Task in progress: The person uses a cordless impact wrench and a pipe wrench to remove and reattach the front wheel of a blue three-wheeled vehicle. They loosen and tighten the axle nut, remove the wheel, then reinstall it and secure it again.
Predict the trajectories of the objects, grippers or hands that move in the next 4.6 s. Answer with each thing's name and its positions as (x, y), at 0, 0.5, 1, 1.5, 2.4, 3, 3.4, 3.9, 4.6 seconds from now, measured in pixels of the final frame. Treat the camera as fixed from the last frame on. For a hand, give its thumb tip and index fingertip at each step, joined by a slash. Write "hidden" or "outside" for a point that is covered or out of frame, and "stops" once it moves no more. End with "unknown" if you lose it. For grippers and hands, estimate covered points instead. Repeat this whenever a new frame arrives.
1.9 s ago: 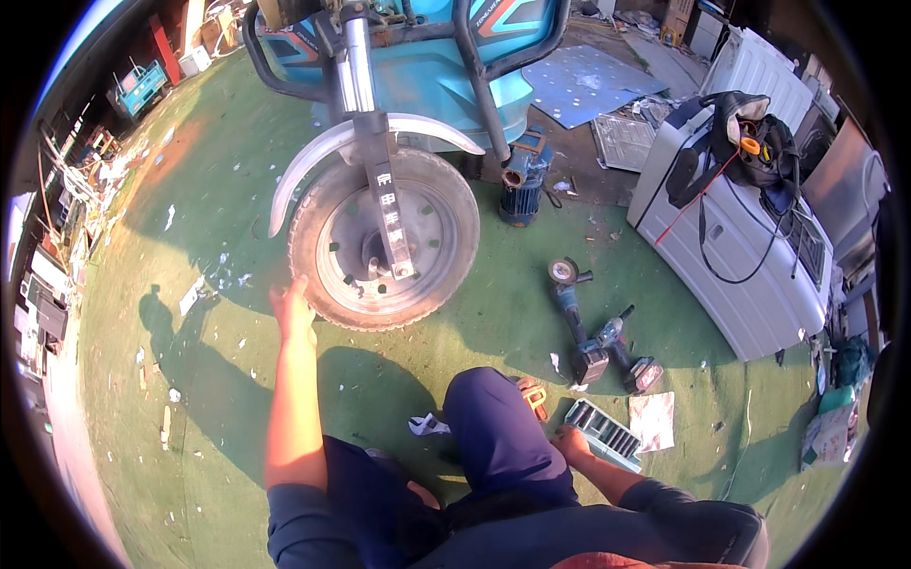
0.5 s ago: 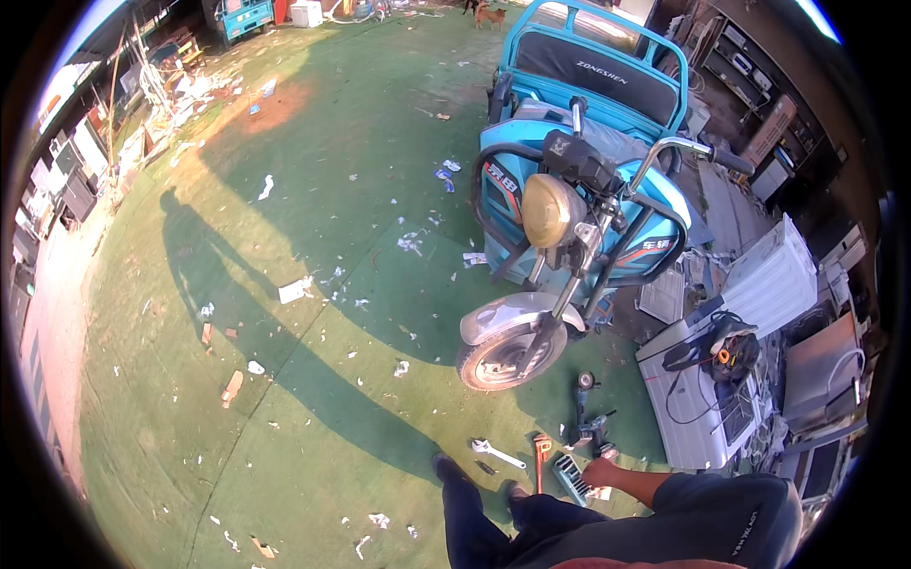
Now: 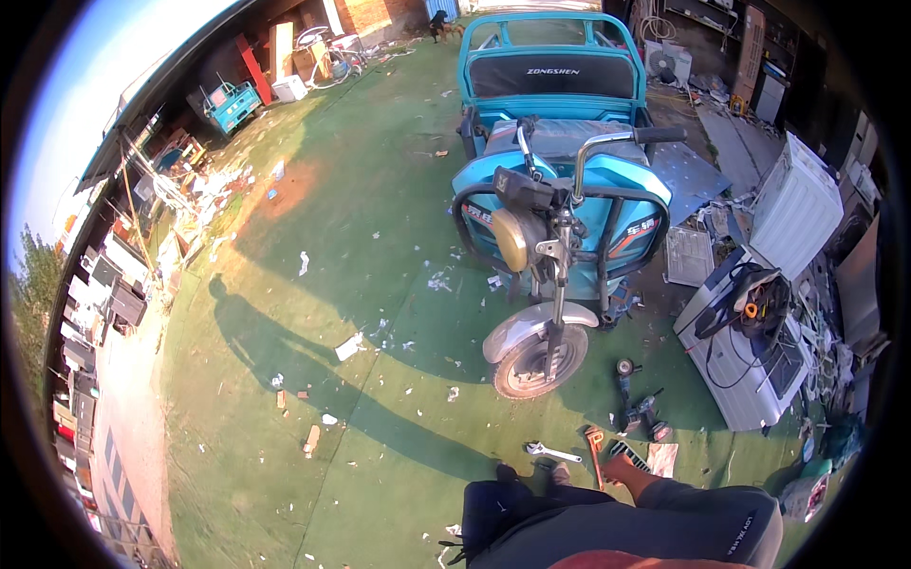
left hand: (446, 510)/(445, 506) (397, 499)/(401, 502) (389, 461)/(392, 463) (383, 494)/(385, 493) (391, 493)/(388, 490) (387, 492)/(390, 492) (392, 495)/(392, 495) (388, 492)/(387, 490) (386, 489)/(386, 488)
right hand: (604, 470)/(603, 473) (596, 463)/(593, 468) (583, 486)/(581, 490) (571, 475)/(569, 478) (576, 488)/(573, 493) (571, 490)/(568, 495) (574, 486)/(572, 491) (570, 487)/(568, 491) (566, 483)/(564, 487)

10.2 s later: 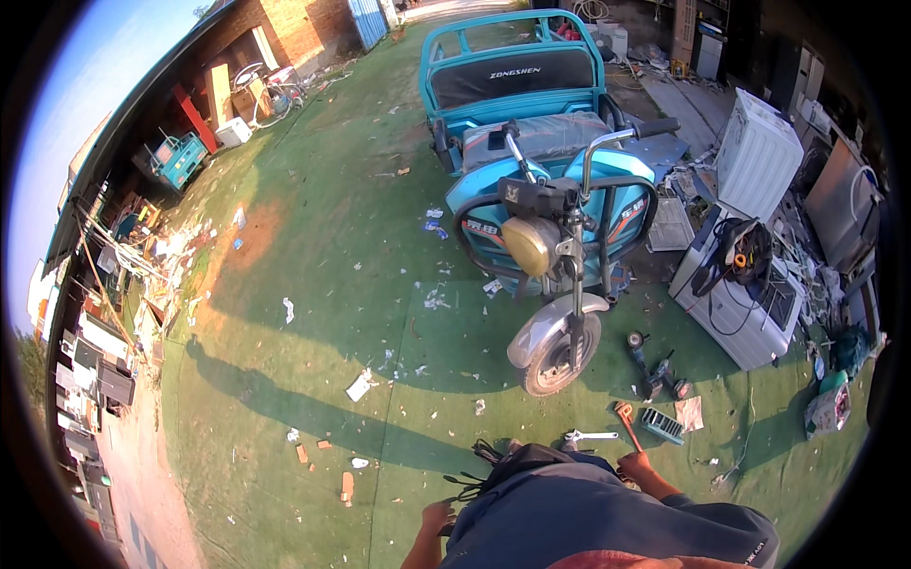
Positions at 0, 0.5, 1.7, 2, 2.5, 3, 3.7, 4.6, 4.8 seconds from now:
left hand: (457, 514)/(448, 513) (460, 514)/(451, 511) (451, 507)/(447, 507) (455, 504)/(455, 505) (454, 515)/(449, 511) (439, 511)/(440, 512) (447, 446)/(442, 445) (522, 365)/(508, 332) (523, 365)/(511, 333)
right hand: (619, 462)/(616, 465) (621, 460)/(619, 464) (619, 457)/(616, 462) (619, 462)/(616, 467) (618, 463)/(615, 467) (617, 471)/(614, 476) (600, 496)/(596, 501) (541, 463)/(537, 466) (542, 437)/(543, 438)

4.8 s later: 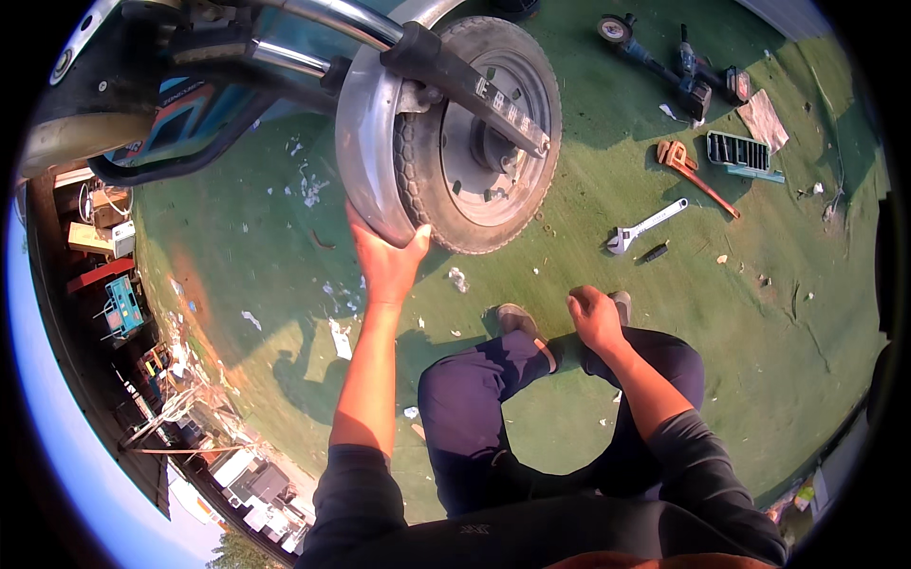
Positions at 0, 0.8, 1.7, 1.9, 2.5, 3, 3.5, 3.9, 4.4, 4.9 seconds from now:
silver adjustable wrench: (645, 225) (645, 225) (645, 225) (645, 225) (649, 221) (598, 218) (575, 221) (587, 214) (600, 223) (588, 227)
front wheel with grey rim and worn tire: (480, 137) (475, 136) (476, 135) (461, 134) (473, 134) (470, 129) (476, 131) (483, 133) (490, 136) (468, 134)
left hand: (427, 227)/(355, 193) (352, 206)/(359, 178) (350, 241)/(352, 212) (402, 242)/(405, 212) (457, 229)/(425, 199) (457, 243)/(438, 207) (451, 234)/(427, 193) (452, 234)/(430, 192) (453, 230)/(432, 188) (431, 238)/(412, 189)
right hand: (571, 302)/(574, 297) (447, 250)/(456, 197) (464, 244)/(472, 207) (526, 235)/(530, 220) (635, 226)/(635, 220) (594, 221)/(600, 212) (576, 181)/(565, 184) (570, 173)/(576, 172) (577, 180)/(586, 178) (568, 184)/(565, 188)

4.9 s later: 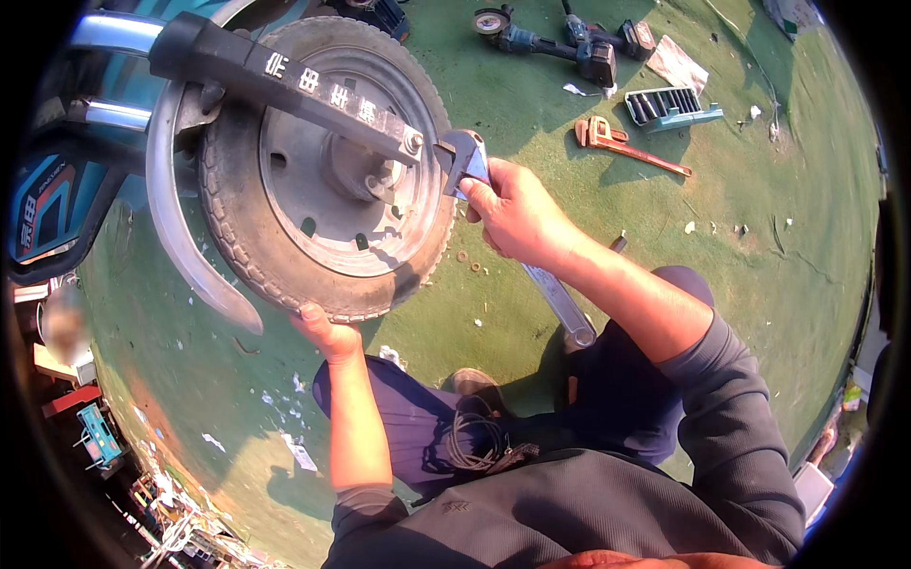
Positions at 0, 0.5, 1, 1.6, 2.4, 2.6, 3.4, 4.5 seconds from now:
silver adjustable wrench: (512, 235) (489, 236) (471, 233) (501, 224) (586, 203) (593, 204) (524, 214) (508, 218)
front wheel with grey rim and worn tire: (330, 168) (334, 174) (333, 174) (367, 220) (375, 266) (371, 273) (363, 249) (352, 280)
left hand: (304, 312)/(285, 257) (309, 309)/(289, 269) (322, 310)/(305, 249) (354, 304)/(356, 247) (373, 273)/(355, 202) (355, 257)/(342, 199) (378, 297)/(363, 244) (343, 287)/(330, 234)
right hand: (468, 186)/(468, 195) (449, 186)/(450, 187) (453, 178)/(462, 172) (479, 178)/(487, 163) (526, 138)/(530, 140) (534, 140)/(537, 145) (478, 157)/(496, 155) (482, 167)/(492, 163)

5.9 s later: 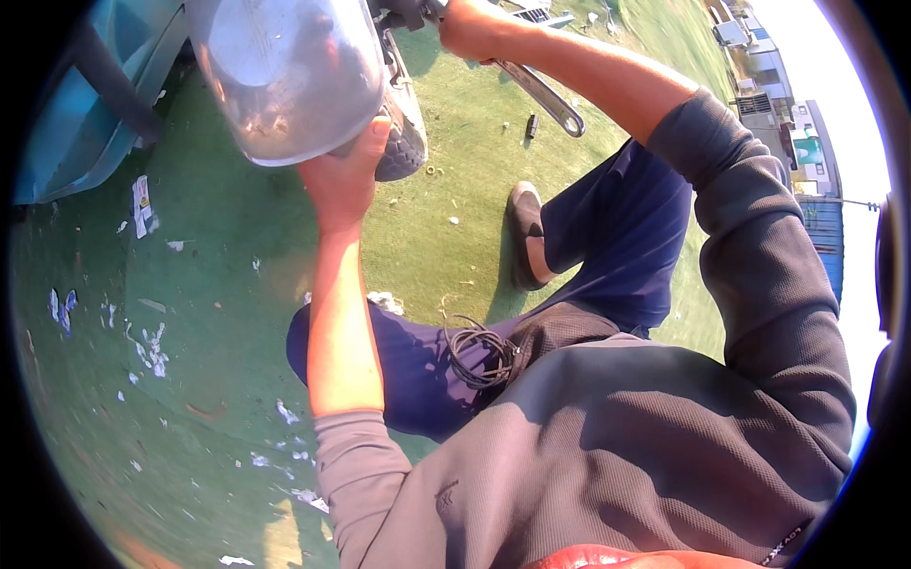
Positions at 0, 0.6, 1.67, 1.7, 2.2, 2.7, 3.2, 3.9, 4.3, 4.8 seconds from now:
silver adjustable wrench: (501, 63) (488, 67) (480, 79) (482, 82) (478, 84) (476, 76) (473, 74) (473, 83) (481, 69) (478, 74)
left hand: (392, 121)/(326, 76) (390, 118)/(329, 73) (395, 111)/(327, 68) (395, 112)/(328, 69) (393, 112)/(329, 69) (397, 121)/(341, 84) (396, 94)/(330, 56) (390, 95)/(329, 57) (391, 96)/(346, 73) (392, 98)/(337, 62)
right hand: (455, 41)/(462, 49) (447, 35)/(451, 38) (441, 32)/(450, 30) (441, 32)/(450, 30) (440, 32)/(447, 31) (470, 106)/(481, 125) (475, 134)/(486, 141) (478, 144)/(483, 149) (481, 127)/(498, 131) (440, 43)/(456, 47)

